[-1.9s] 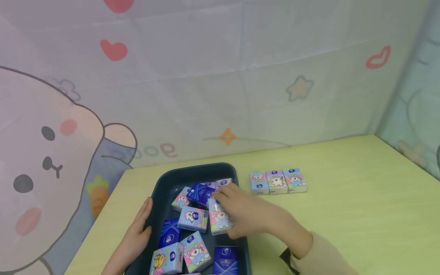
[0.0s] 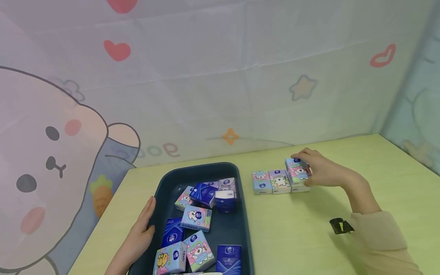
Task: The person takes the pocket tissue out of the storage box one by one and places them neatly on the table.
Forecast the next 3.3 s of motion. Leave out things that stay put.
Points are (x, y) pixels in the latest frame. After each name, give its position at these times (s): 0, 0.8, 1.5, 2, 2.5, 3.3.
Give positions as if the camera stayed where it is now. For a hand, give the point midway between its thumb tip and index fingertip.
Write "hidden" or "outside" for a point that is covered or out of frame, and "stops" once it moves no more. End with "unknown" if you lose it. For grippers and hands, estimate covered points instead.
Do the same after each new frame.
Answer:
pastel cartoon tissue pack: (298, 172) (312, 171) (314, 175) stops
right hand: (291, 167) (305, 168) (307, 170) (307, 172) (306, 173) (293, 169)

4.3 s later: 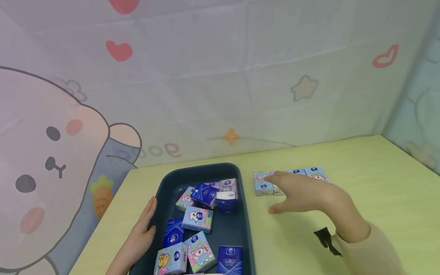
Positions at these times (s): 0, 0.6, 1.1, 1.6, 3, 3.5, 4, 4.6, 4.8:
dark blue tissue pack: (230, 260) (230, 260) (225, 264) (225, 265) (221, 251) (242, 211) (258, 201) (265, 204) (264, 205)
right hand: (261, 190) (232, 220) (215, 254) (219, 258) (214, 240) (236, 203) (251, 196) (260, 199) (260, 199)

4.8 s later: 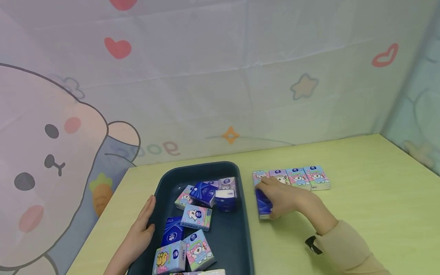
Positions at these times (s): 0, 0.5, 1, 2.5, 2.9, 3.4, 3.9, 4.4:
right hand: (259, 198) (258, 197) (259, 197) (248, 197) (234, 221) (217, 259) (208, 273) (207, 274)

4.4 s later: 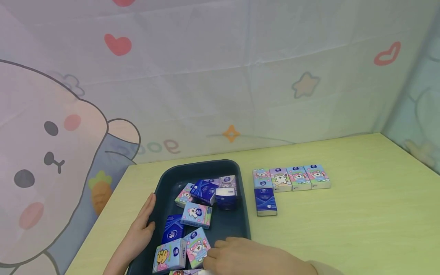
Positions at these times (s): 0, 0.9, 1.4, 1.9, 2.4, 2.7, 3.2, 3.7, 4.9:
lilac cartoon tissue pack: (204, 273) (210, 261) (228, 224) (258, 197) (282, 186) (286, 191) (287, 198) (287, 201) (286, 201)
right hand: (207, 272) (211, 257) (231, 216) (257, 190) (279, 179) (282, 182) (281, 189) (282, 194) (285, 194)

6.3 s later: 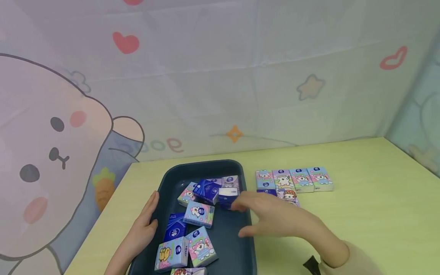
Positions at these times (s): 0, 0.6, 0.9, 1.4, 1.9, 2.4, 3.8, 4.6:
pastel pink-bear tissue pack: (201, 246) (201, 246) (200, 248) (200, 248) (201, 249) (206, 243) (265, 200) (304, 196)
right hand: (232, 217) (201, 237) (200, 238) (202, 239) (202, 239) (206, 232) (263, 192) (297, 189)

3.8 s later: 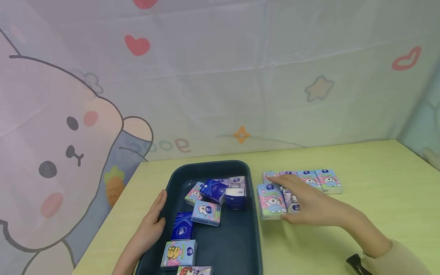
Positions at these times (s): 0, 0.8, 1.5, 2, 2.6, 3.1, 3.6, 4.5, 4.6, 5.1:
pastel pink-bear tissue pack: (272, 201) (312, 198) (317, 202) stops
right hand: (270, 193) (305, 191) (312, 195) (312, 196) (308, 196) (282, 200) (236, 230) (192, 271) outside outside

